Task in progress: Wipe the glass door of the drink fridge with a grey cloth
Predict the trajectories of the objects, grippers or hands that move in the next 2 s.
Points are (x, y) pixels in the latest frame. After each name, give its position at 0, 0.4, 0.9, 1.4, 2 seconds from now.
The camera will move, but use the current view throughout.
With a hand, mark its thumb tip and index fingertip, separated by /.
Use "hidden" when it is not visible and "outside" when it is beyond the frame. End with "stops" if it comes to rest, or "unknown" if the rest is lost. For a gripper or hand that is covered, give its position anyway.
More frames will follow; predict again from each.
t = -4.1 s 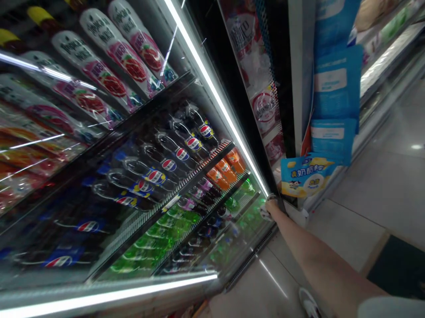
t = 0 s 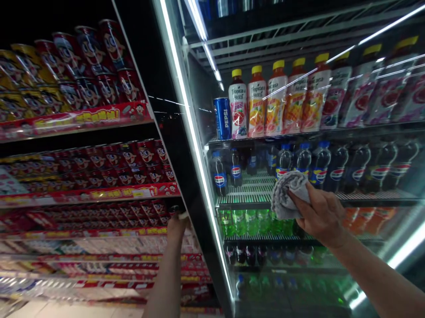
grey cloth: (289, 194) (263, 238) (242, 232) (214, 229) (207, 252)
cream polka-dot cloth: (170, 246) (168, 252) (173, 236) (179, 224) (161, 219)
right hand: (299, 206)/(290, 192) (274, 251)/(258, 232) (245, 244)/(244, 223) (213, 234)/(216, 218) (205, 261)/(211, 241)

